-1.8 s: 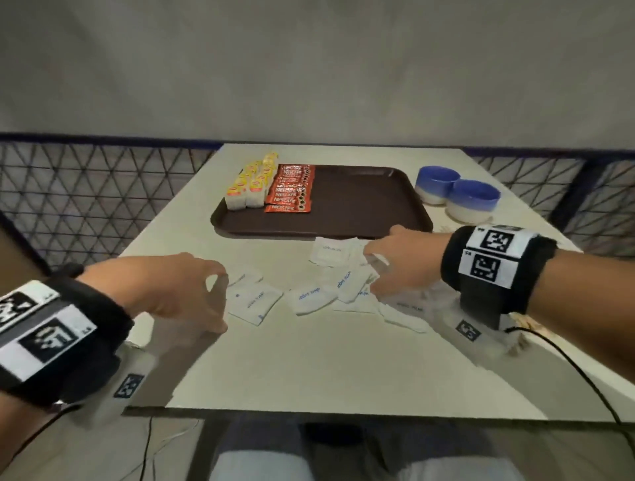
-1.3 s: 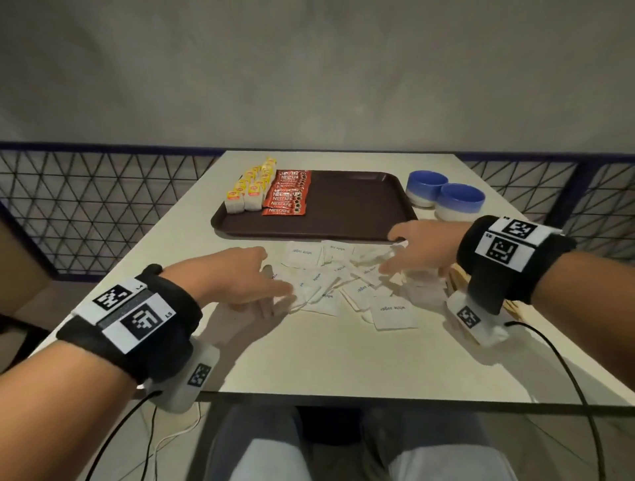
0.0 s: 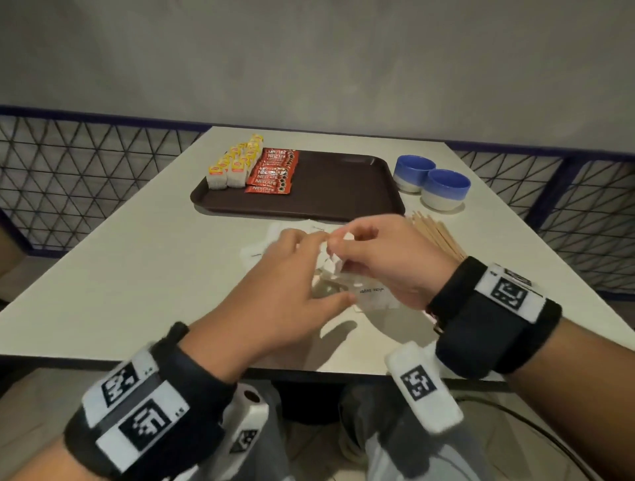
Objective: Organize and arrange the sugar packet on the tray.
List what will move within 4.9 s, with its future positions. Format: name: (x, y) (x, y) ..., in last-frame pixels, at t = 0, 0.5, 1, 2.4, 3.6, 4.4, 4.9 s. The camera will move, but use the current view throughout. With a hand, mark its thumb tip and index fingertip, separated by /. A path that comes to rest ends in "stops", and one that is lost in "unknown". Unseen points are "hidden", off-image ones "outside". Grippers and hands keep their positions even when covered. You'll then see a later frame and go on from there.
bunch of white sugar packets: (330, 262) (318, 257) (320, 251) (316, 172) (247, 162) (257, 170) (264, 172)
white sugar packet: hidden hidden hidden hidden (310, 198) (305, 183) (290, 151)
left hand: (361, 296)/(338, 233) (307, 300)/(268, 261) (319, 288)/(309, 241) (317, 122)/(341, 163) (259, 146)/(263, 146) (268, 157)/(266, 154) (279, 151)/(279, 154)
right hand: (330, 237)/(326, 243) (352, 271)/(356, 260) (315, 242)/(315, 241) (303, 158)/(298, 160) (296, 172)/(300, 170) (301, 189)/(303, 186) (288, 155)/(281, 150)

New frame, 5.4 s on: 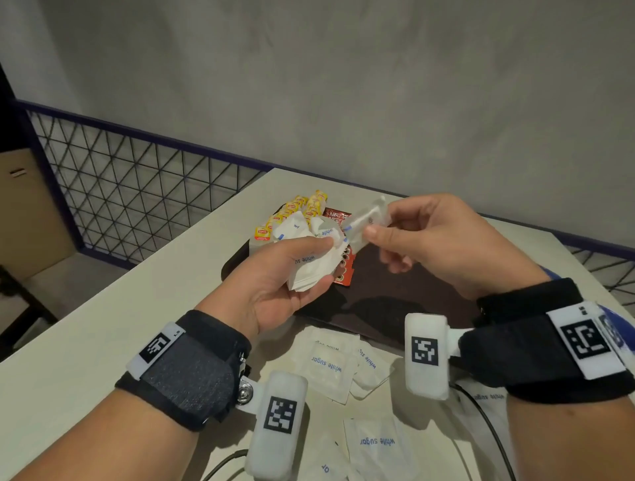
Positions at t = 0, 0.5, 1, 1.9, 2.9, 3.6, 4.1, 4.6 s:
bunch of white sugar packets: (311, 251) (304, 242) (305, 252) (298, 247) (302, 250) (305, 254) stops
white sugar packet: (365, 221) (384, 205) (381, 224) (373, 221) (359, 215) stops
white sugar packet: hidden hidden hidden hidden hidden (337, 220) (337, 217) (364, 166)
left hand: (337, 242)/(330, 234) (329, 231)/(327, 226) (327, 238)/(321, 227) (320, 234)/(319, 227) (320, 238)/(318, 231) (321, 239)/(311, 227) (321, 216)/(313, 216) (325, 237)/(318, 229)
right hand: (366, 234)/(362, 236) (386, 210)/(395, 214) (390, 227)/(390, 218) (384, 226)/(390, 229) (357, 252)/(359, 260) (345, 220)/(343, 224) (333, 216)/(334, 226) (366, 177)/(358, 173)

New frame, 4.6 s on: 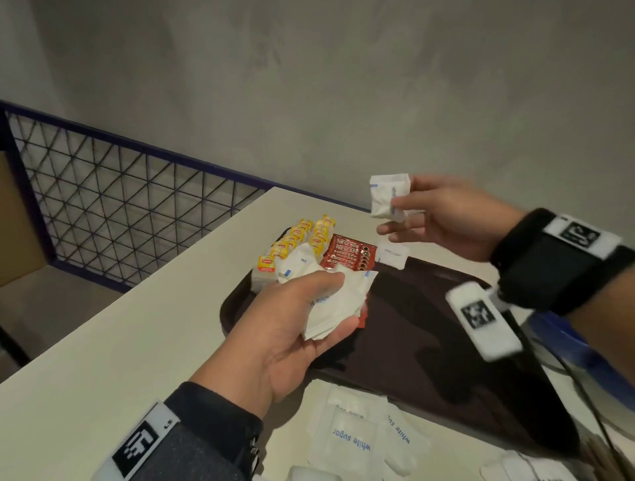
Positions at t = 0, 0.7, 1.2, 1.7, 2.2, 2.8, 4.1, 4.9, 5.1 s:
bunch of white sugar packets: (328, 294) (331, 299) (332, 300) (321, 292) (319, 296) (323, 298) (329, 275) (336, 281) (342, 283)
white sugar packet: (389, 195) (392, 256) (394, 256) hidden hidden hidden hidden hidden hidden
white sugar packet: hidden hidden hidden (357, 281) (404, 247) (396, 258) hidden hidden hidden
small stack of white sugar packets: hidden hidden hidden hidden hidden hidden (370, 282) (399, 275) (422, 254)
left hand: (351, 279)/(339, 267) (351, 281)/(339, 267) (352, 285)/(336, 268) (352, 279)/(339, 262) (348, 280)/(335, 268) (347, 279)/(336, 269) (364, 266)/(355, 254) (355, 279)/(344, 267) (357, 283)/(343, 272)
right hand: (392, 208)/(381, 202) (400, 266)/(405, 237) (406, 249)/(418, 228) (367, 290)/(374, 292) (405, 249)/(395, 237) (396, 243)/(403, 233) (373, 281)/(376, 253) (401, 270)/(405, 274) (425, 250)/(424, 233)

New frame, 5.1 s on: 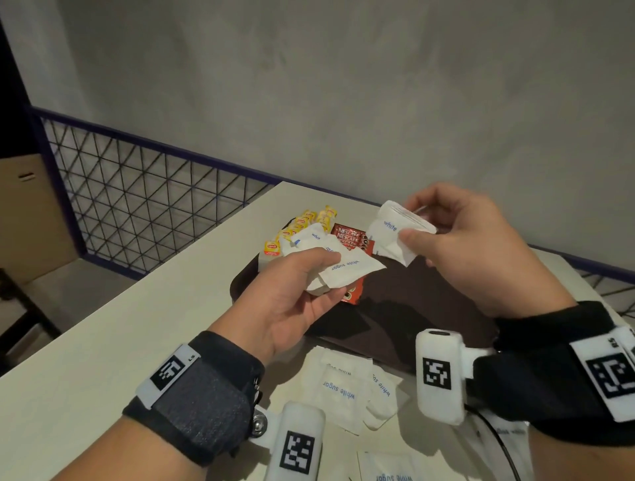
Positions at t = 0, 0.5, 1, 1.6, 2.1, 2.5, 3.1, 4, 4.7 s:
bunch of white sugar packets: (332, 260) (323, 258) (319, 259) (324, 257) (325, 263) (318, 266) (311, 261) (316, 261) (355, 276)
small stack of white sugar packets: (399, 232) (369, 229) (362, 232) (376, 257) (385, 267) (404, 221) (396, 250) (387, 246) (391, 246)
left hand: (344, 259)/(334, 251) (342, 258)/(340, 249) (328, 247)/(341, 242) (354, 257)/(348, 244) (357, 265)/(349, 250) (333, 258)/(329, 246) (324, 251)/(330, 241) (321, 245)/(330, 240) (383, 271)/(384, 273)
right hand: (402, 230)/(400, 214) (386, 237)/(366, 239) (362, 231)/(368, 240) (370, 248)/(372, 242) (381, 263)/(385, 263) (399, 221)/(404, 218) (394, 250)/(403, 243) (383, 255)/(407, 230) (372, 305)/(382, 287)

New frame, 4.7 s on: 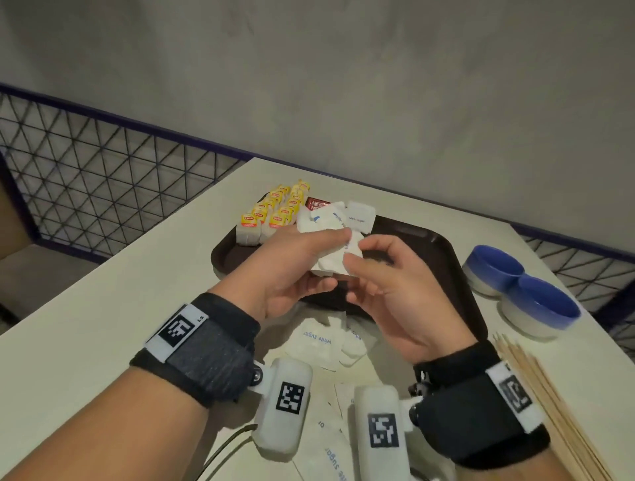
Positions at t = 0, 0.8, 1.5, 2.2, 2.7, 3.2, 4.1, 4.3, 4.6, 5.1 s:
bunch of white sugar packets: (328, 238) (331, 265) (327, 243) (331, 251) (328, 251) (301, 229) (284, 225) (288, 226) (291, 227) (307, 236)
small stack of white sugar packets: hidden (357, 255) (385, 243) (377, 262) (375, 261) (390, 213) (358, 222) stops
left hand: (353, 232)/(354, 235) (353, 240)/(369, 252) (353, 239)/(348, 233) (371, 244)/(359, 239) (366, 239)/(359, 240) (308, 234)/(301, 214) (299, 231)/(293, 212) (301, 233)/(295, 214) (297, 232)/(297, 213) (333, 234)/(329, 227)
right hand: (344, 262)/(352, 247) (347, 286)/(358, 257) (394, 257)/(385, 243) (376, 271)/(374, 266) (372, 273)/(367, 263) (390, 221)/(392, 214) (353, 235)/(374, 213) (350, 235)/(371, 209) (354, 235)/(374, 206) (363, 247)/(350, 233)

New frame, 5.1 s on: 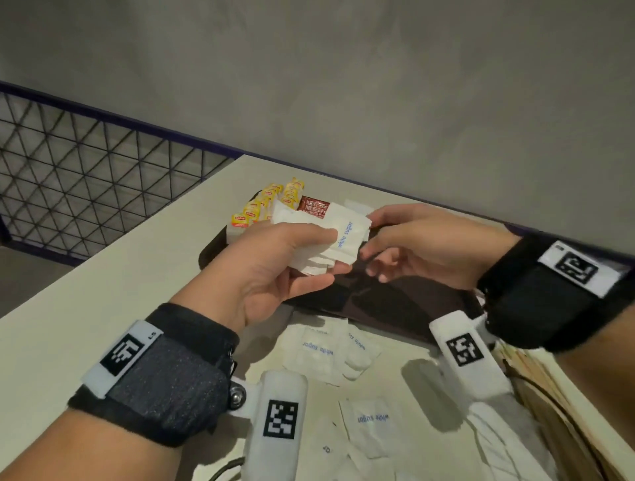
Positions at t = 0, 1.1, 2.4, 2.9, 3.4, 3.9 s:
bunch of white sugar packets: (308, 238) (352, 273) (346, 253) (349, 266) (340, 253) (346, 258)
small stack of white sugar packets: (346, 234) (440, 307) (414, 283) (410, 300) (411, 280) (400, 298)
left hand: (337, 236)/(331, 228) (376, 278)/(373, 261) (390, 276)/(384, 255) (394, 284)/(388, 271) (385, 270)/(375, 262) (383, 281)/(387, 269)
right hand: (369, 250)/(353, 235) (447, 282)/(442, 290) (412, 292)/(397, 277) (411, 306)/(384, 287) (416, 292)/(397, 272) (407, 302)/(398, 276)

